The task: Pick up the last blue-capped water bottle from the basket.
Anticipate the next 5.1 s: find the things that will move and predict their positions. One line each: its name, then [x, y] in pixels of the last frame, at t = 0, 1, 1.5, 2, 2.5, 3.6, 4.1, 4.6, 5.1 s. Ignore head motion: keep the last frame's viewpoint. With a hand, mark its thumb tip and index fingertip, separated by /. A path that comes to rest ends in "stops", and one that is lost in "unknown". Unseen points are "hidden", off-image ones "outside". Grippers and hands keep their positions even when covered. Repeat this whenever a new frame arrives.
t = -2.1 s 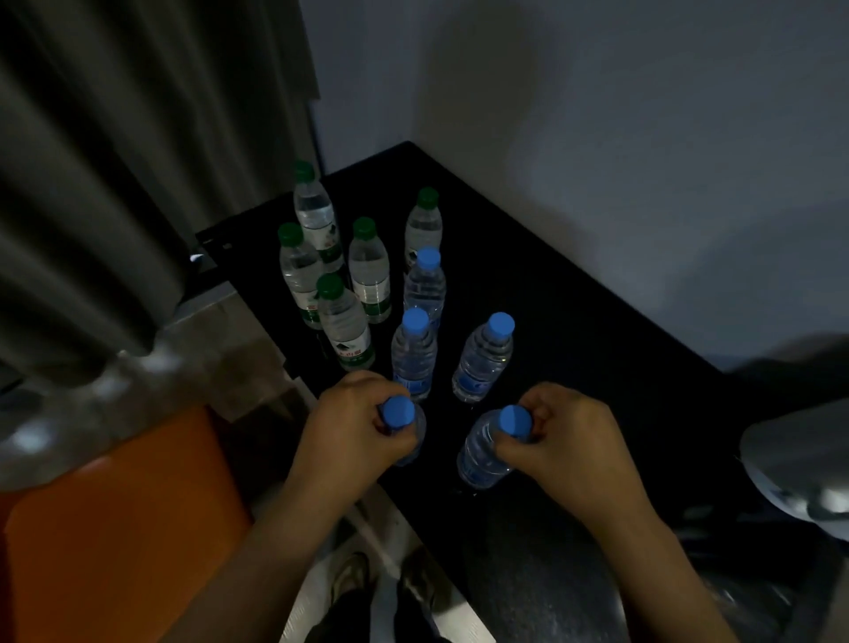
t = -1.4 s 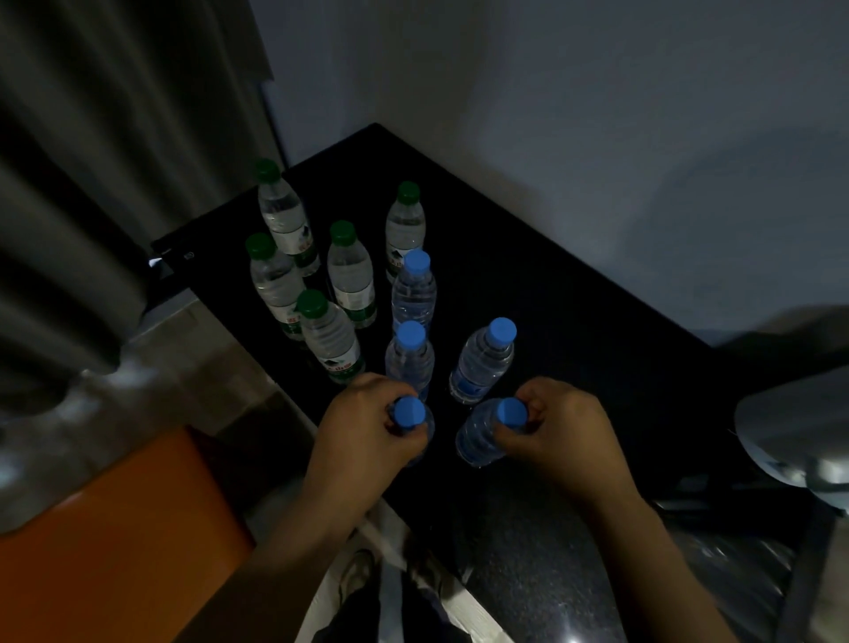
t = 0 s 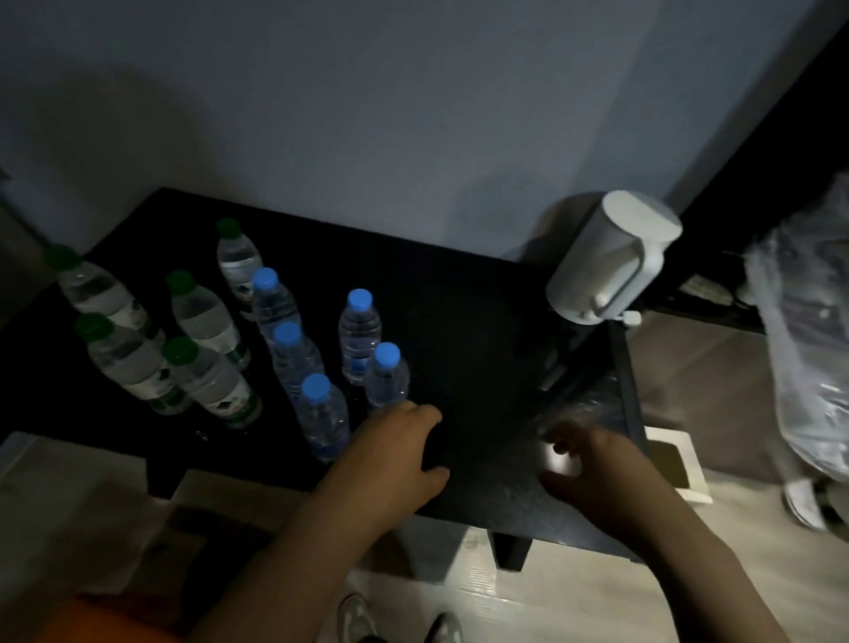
left hand: [456, 457]/[452, 402] outside outside outside outside outside outside outside outside
right hand: [542, 467]/[538, 443] outside outside outside outside outside outside outside outside

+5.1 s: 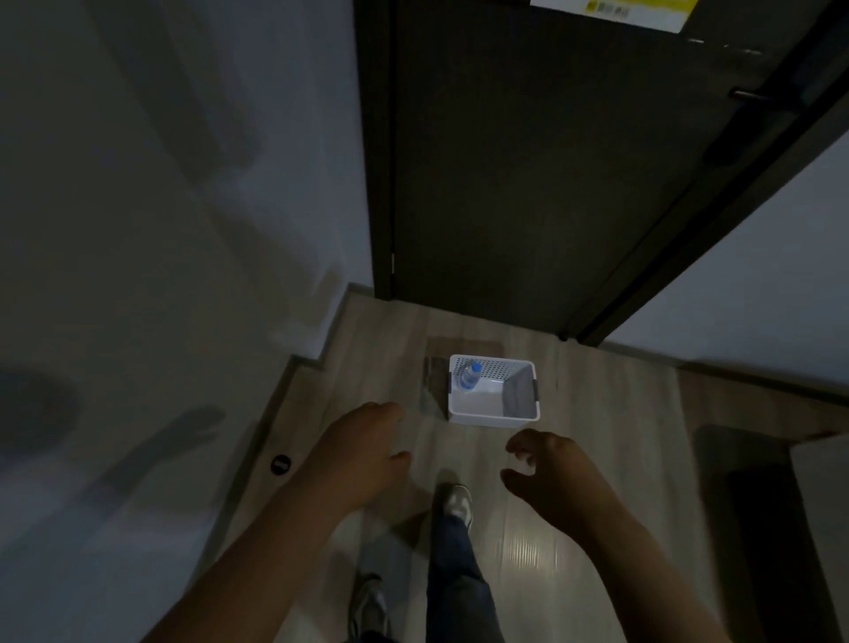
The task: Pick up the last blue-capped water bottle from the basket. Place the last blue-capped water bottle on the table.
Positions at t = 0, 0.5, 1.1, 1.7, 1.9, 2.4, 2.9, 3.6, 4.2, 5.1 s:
blue-capped water bottle: [468, 375] [468, 375] [468, 375] [468, 375] [467, 372] [470, 376] [448, 355] [397, 278] [270, 347] hidden
left hand: [414, 448]/[401, 414] [448, 354]/[433, 344] [429, 365]/[418, 353] [434, 383]/[429, 375] [434, 382]/[429, 375] [425, 381]/[420, 374] [406, 354]/[398, 345] [370, 312]/[348, 299] [258, 432]/[186, 436] unknown
right hand: [498, 472]/[503, 445] [516, 363]/[517, 349] [477, 362]/[481, 352] [472, 371]/[478, 361] [471, 372]/[477, 362] [469, 374]/[475, 365] [449, 350]/[455, 339] [394, 268]/[391, 244] [251, 333]/[232, 304] unknown

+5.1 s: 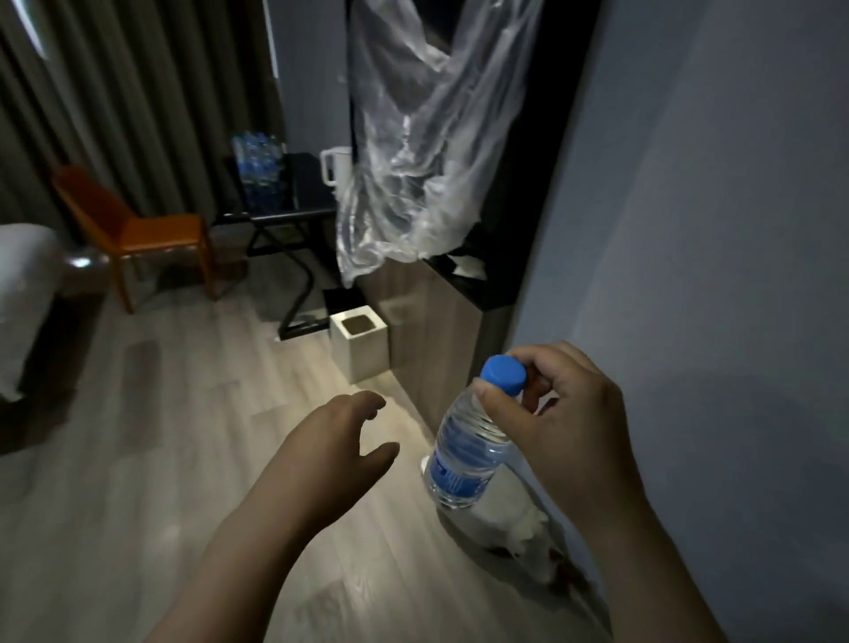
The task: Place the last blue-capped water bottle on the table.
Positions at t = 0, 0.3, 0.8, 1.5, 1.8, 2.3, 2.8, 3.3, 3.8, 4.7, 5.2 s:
blue-capped water bottle: [472, 435] [364, 360] [305, 245] [197, 181] [184, 167] [187, 137] [176, 136] [180, 138] [211, 134] [233, 158] [250, 180]
left hand: [400, 438]/[390, 390] [300, 373]/[287, 335] [255, 258]/[236, 235] [145, 177]/[135, 160] [136, 164]/[127, 149] [148, 134]/[141, 121] [135, 120]/[133, 108] [140, 114]/[140, 106] [174, 110]/[175, 104] [199, 129]/[202, 127] [213, 149]/[216, 149]
right hand: [480, 387]/[493, 366] [350, 306]/[361, 291] [285, 194]/[292, 186] [170, 128]/[180, 128] [153, 115]/[163, 117] [161, 94]/[169, 95] [150, 96]/[155, 96] [154, 98]/[159, 98] [189, 101]/[193, 99] [214, 126]/[216, 121] [232, 146]/[234, 142]

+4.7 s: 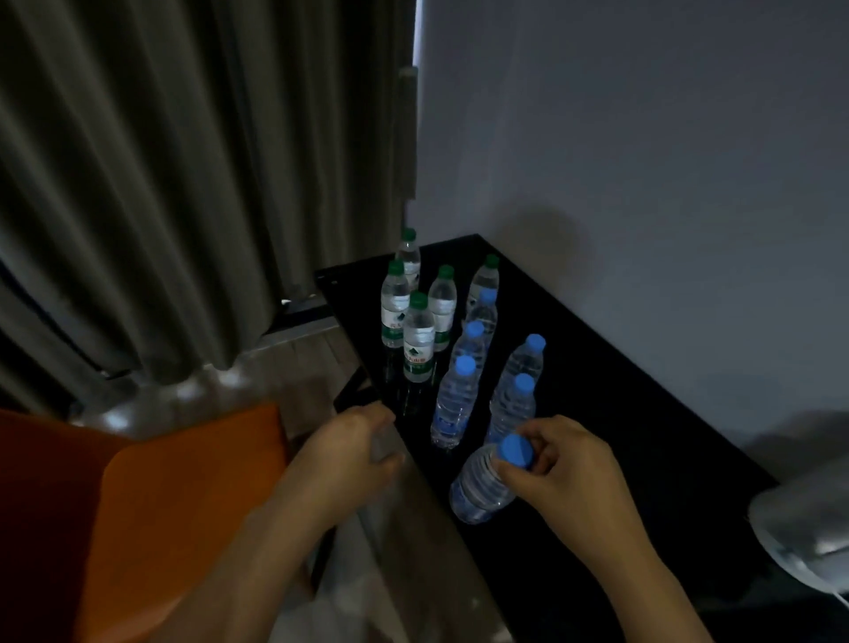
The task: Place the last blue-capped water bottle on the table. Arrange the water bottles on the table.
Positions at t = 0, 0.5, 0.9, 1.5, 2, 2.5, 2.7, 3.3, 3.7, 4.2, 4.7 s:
blue-capped water bottle: [487, 481] [505, 502] [516, 509] [524, 499] [523, 502] [523, 502] [523, 502] [523, 502] hidden hidden hidden
left hand: [404, 453]/[399, 411] [415, 456]/[413, 432] [433, 466]/[428, 457] [438, 470]/[434, 451] [430, 469]/[426, 455] [382, 451]/[384, 419] [364, 422]/[365, 392] [385, 303]/[386, 285] [391, 263]/[392, 249] [401, 230]/[408, 221] [407, 226]/[411, 223]
right hand: [494, 468]/[511, 450] [511, 476]/[520, 457] [524, 479]/[533, 465] [533, 467]/[541, 454] [543, 479]/[541, 447] [478, 448]/[474, 414] [454, 426]/[449, 401] [451, 302]/[451, 285] [457, 266]/[459, 252] [447, 253]/[454, 248] [439, 263]/[448, 263]

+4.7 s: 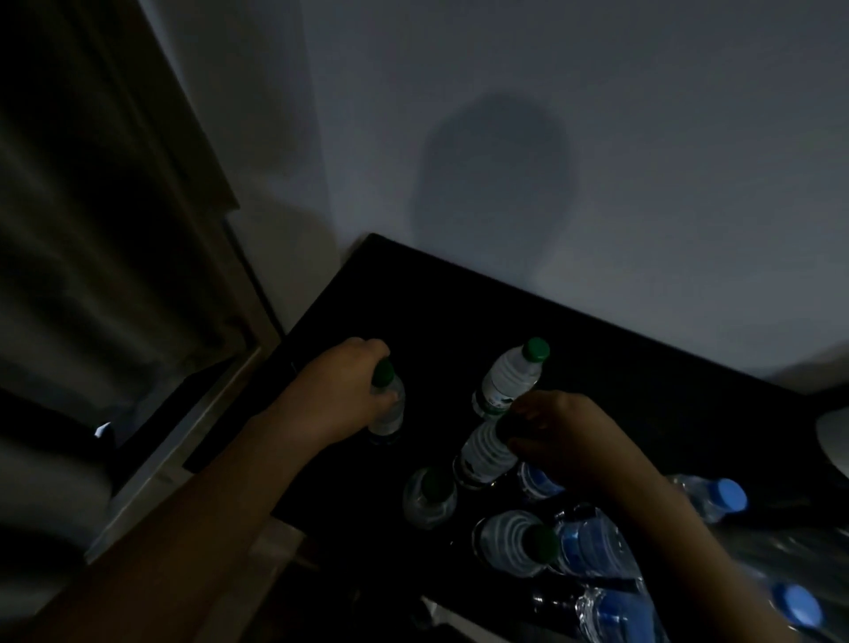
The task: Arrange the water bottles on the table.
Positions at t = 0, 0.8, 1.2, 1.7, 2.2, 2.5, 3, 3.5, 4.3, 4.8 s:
green-capped water bottle: [386, 400] [385, 405] [385, 410] [383, 410] [374, 349] [371, 299] [390, 242] [411, 212] [416, 214] [418, 216]
green-capped water bottle: [487, 452] [483, 453] [484, 454] [485, 441] [461, 385] [446, 349] [439, 316] [441, 297] [451, 284] [461, 252]
left hand: [398, 386]/[387, 364] [396, 380]/[389, 372] [399, 388]/[390, 368] [390, 399]/[392, 375] [376, 331]/[382, 313] [371, 276]/[378, 264] [387, 217]/[391, 207] [415, 188]/[417, 177] [421, 188]/[422, 184] [424, 181]/[429, 180]
right hand: [509, 437]/[508, 416] [492, 432]/[499, 421] [492, 429]/[501, 414] [501, 417]/[512, 411] [464, 351]/[469, 338] [451, 312]/[458, 305] [443, 275]/[448, 271] [442, 259]/[451, 252] [456, 245]/[462, 241] [464, 214]/[469, 209]

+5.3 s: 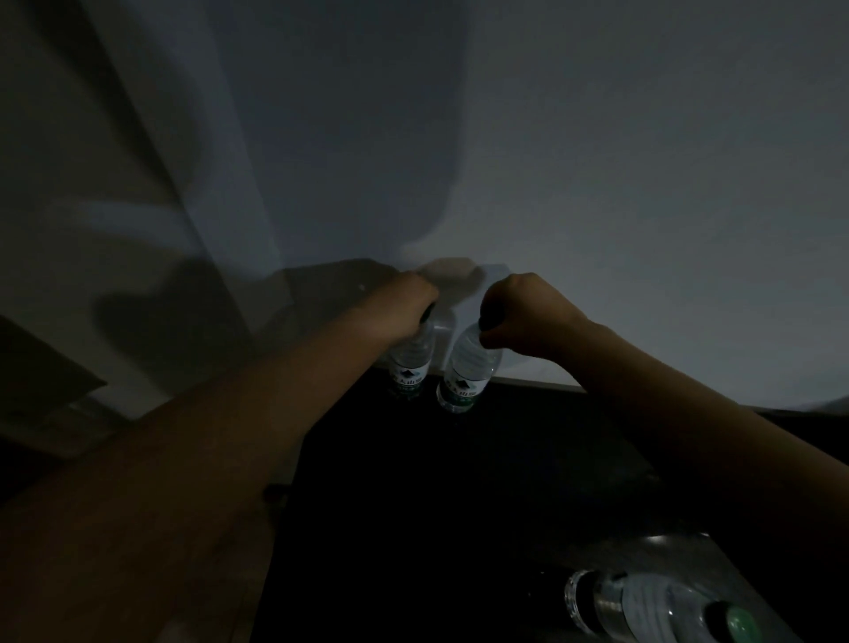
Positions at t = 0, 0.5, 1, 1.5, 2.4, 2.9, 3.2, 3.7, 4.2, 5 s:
green-capped water bottle: [657, 609] [657, 609] [657, 609] [657, 609] [657, 609] [657, 609] [657, 609] [651, 637] [650, 628] [623, 609]
left hand: [419, 315]/[420, 309] [421, 314]/[425, 313] [422, 314]/[423, 310] [426, 312]/[427, 305] [606, 595]/[594, 530] outside outside outside/[751, 625] outside/[755, 626] [713, 641]/[718, 601]
right hand: [481, 332]/[484, 319] [470, 327]/[472, 316] [464, 327]/[469, 319] [501, 352]/[507, 318] [755, 642]/[740, 570] outside outside outside outside outside

